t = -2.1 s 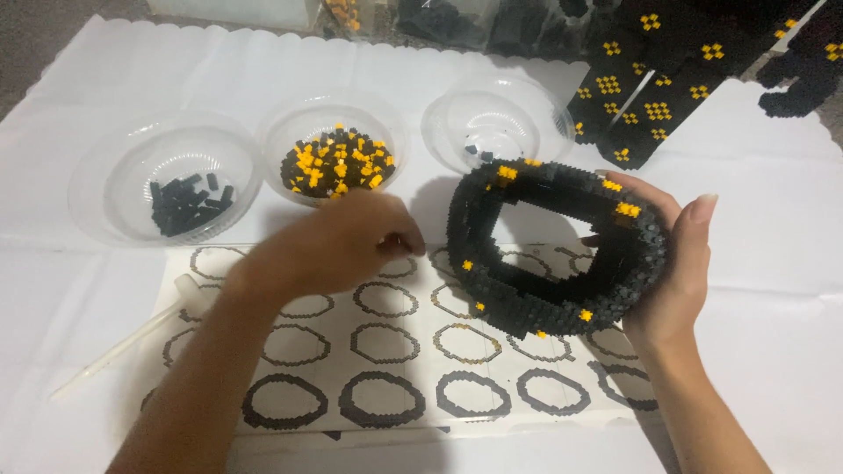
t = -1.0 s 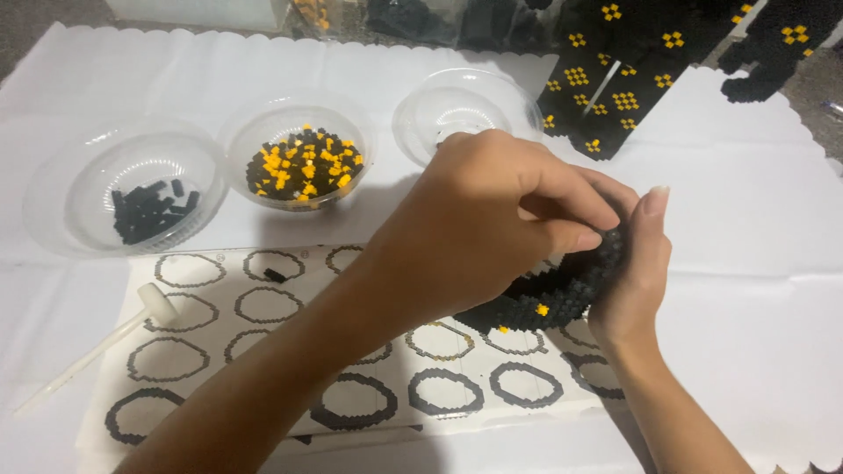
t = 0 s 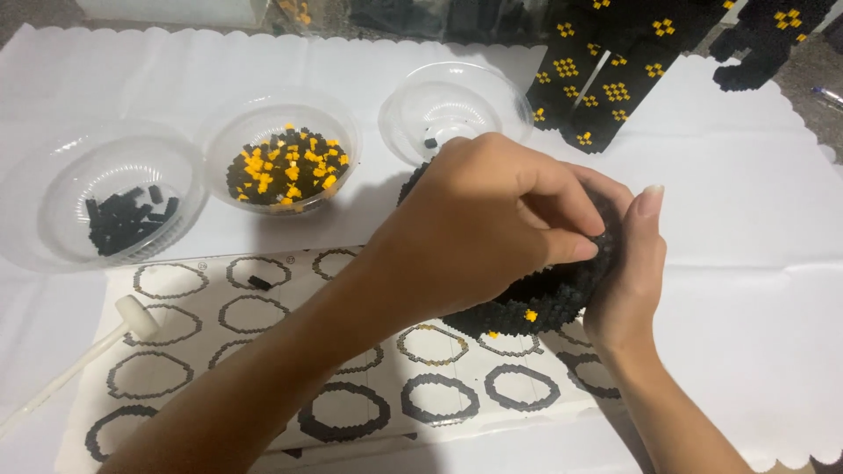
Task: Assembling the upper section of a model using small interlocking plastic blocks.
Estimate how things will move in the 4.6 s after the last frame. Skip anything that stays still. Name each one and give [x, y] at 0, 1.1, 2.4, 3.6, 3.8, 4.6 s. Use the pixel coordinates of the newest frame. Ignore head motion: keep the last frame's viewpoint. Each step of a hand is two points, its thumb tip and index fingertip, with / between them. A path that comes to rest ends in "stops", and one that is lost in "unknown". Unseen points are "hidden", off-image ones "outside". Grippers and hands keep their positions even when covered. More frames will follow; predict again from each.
black and yellow ring-shaped block model: [533, 279] [512, 240] [510, 241] [516, 233] stops
left hand: [583, 247]/[597, 254] [608, 263]/[600, 271] [603, 269]/[592, 283] [614, 260]/[609, 257] [614, 257]/[610, 258] [609, 260]/[602, 249]
right hand: [654, 189]/[554, 178] [655, 184]/[556, 176] [659, 186]/[557, 177] [664, 177]/[560, 175] stops

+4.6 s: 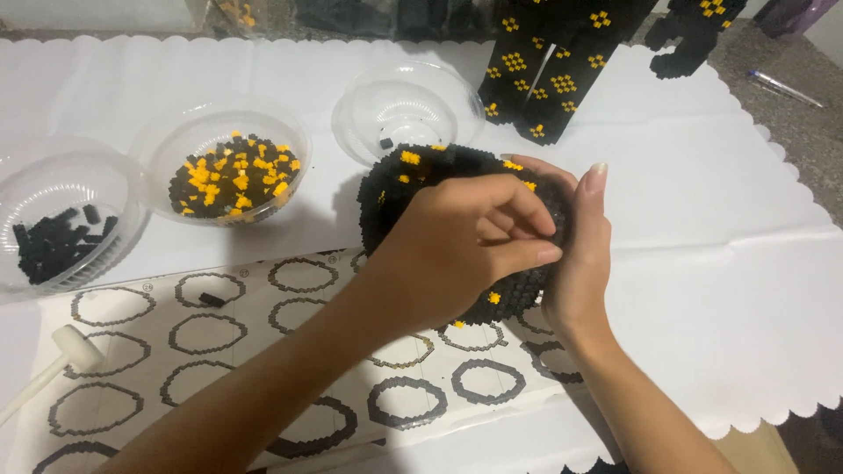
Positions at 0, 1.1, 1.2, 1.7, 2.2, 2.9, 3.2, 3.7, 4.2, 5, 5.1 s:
left hand: [552, 251]/[545, 241] [545, 268]/[517, 240] [544, 270]/[519, 240] [548, 270]/[517, 239] [547, 271]/[518, 243] [550, 253]/[531, 234] [551, 256]/[535, 229] [540, 258]/[533, 225] [547, 251]/[522, 236] [385, 123]/[410, 122] [336, 120]/[362, 113]

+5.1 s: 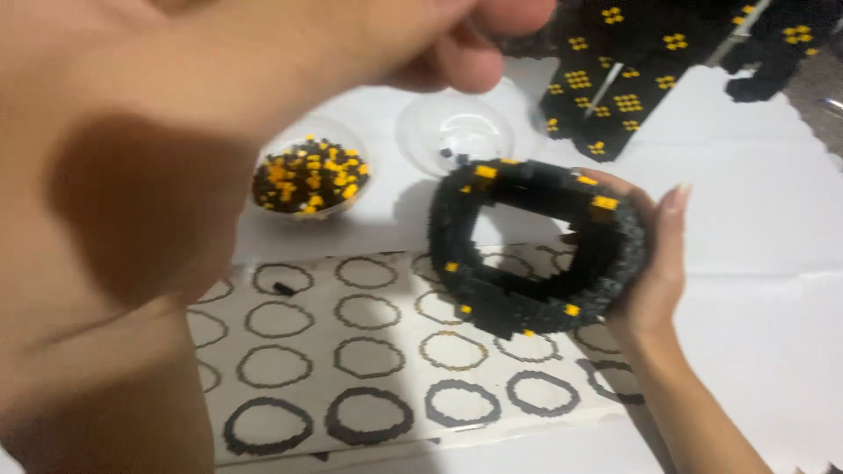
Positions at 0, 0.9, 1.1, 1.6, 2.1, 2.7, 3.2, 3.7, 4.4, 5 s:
long black plastic block: [283, 288] [282, 290] [282, 291] [294, 295] [305, 299] stops
left hand: [463, 131]/[476, 125] [275, 294]/[313, 269] [257, 291]/[303, 276] [278, 281]/[311, 272] [307, 187]/[308, 175] [301, 236]/[328, 202] [279, 232]/[303, 196] [305, 238]/[305, 229] [285, 217]/[301, 211] [342, 204]/[353, 192]
right hand: [685, 192]/[583, 179] [667, 189]/[582, 181] [664, 193]/[584, 186] [660, 193]/[583, 185] [666, 193]/[583, 185] [667, 193]/[584, 184] [668, 191]/[582, 184] [670, 189]/[584, 183] [673, 189]/[578, 185] [679, 195]/[576, 185]

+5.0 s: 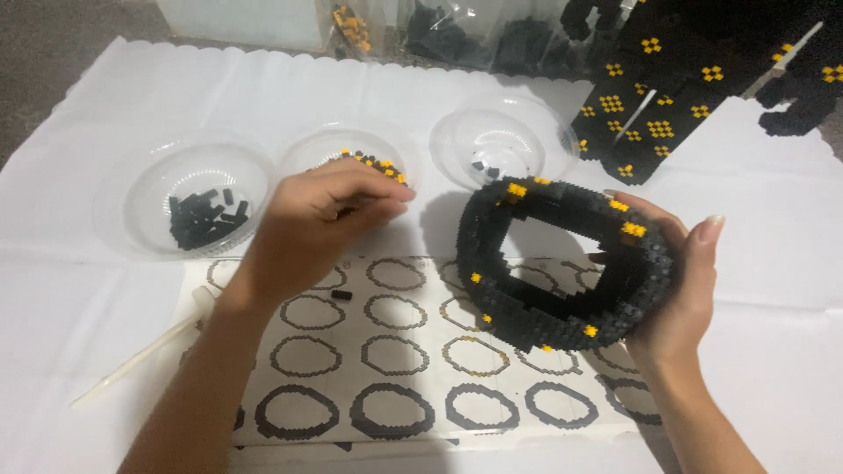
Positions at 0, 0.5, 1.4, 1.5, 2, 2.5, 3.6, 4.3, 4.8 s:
tiny dark grey block: hidden [577, 210] [654, 263] [664, 265] [672, 272] [674, 279] [676, 275] [675, 278] hidden
left hand: [394, 207]/[404, 196] [557, 220]/[566, 205] [644, 263]/[651, 264] [656, 267]/[655, 263] [659, 271]/[659, 273] [661, 274]/[663, 282] [668, 268]/[663, 280] stops

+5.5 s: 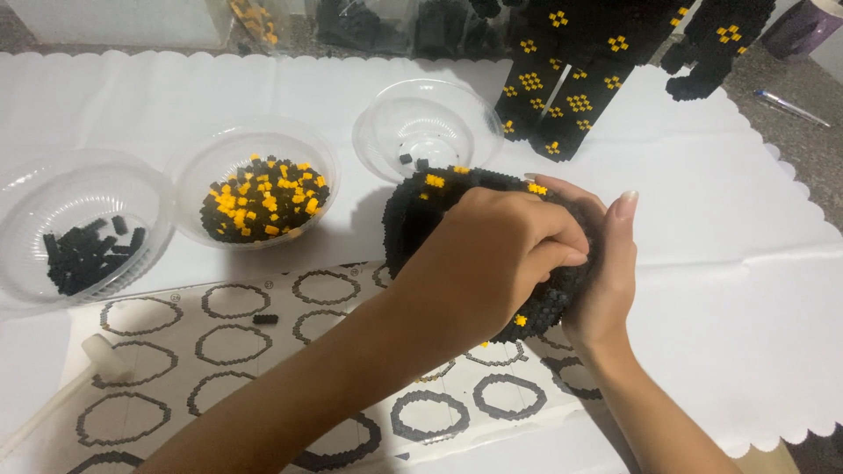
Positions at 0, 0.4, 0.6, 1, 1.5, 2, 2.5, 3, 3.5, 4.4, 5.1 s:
left hand: [576, 245]/[574, 266] [573, 243]/[575, 264] [569, 244]/[547, 284] [556, 254]/[537, 286] [576, 254]/[576, 260] [577, 260]/[582, 265] [568, 242]/[589, 256] [573, 252]/[592, 261] [575, 251]/[595, 259] [567, 256]/[553, 245] [281, 191]/[279, 186]
right hand: [631, 192]/[531, 189] [628, 195]/[532, 189] [629, 192]/[530, 189] [631, 194]/[531, 190] [626, 192]/[528, 190] [627, 193]/[530, 190] [627, 191]/[528, 188] [628, 193]/[529, 192] [629, 191]/[533, 190] [628, 195]/[532, 203] [617, 203]/[531, 190]

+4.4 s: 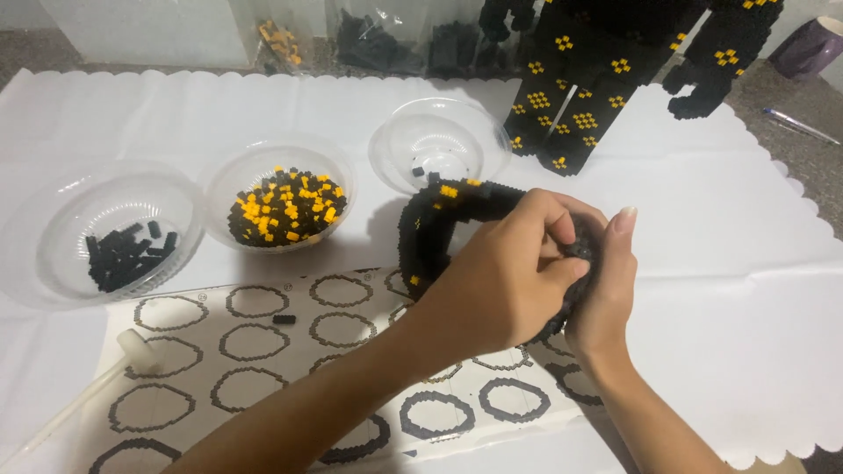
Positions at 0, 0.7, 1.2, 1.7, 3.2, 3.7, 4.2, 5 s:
left hand: [569, 264]/[556, 253] [306, 200]/[304, 196] [320, 217]/[317, 229] [299, 200]/[272, 240] [297, 239]/[312, 227] [349, 164]/[356, 163] [434, 165]/[448, 185] [415, 119]/[428, 103]
right hand: [626, 208]/[537, 214] [614, 214]/[536, 202] [610, 213]/[536, 200] [610, 215]/[535, 203] [612, 208]/[537, 201] [610, 212]/[543, 202] [610, 209]/[542, 202] [617, 194]/[544, 194]

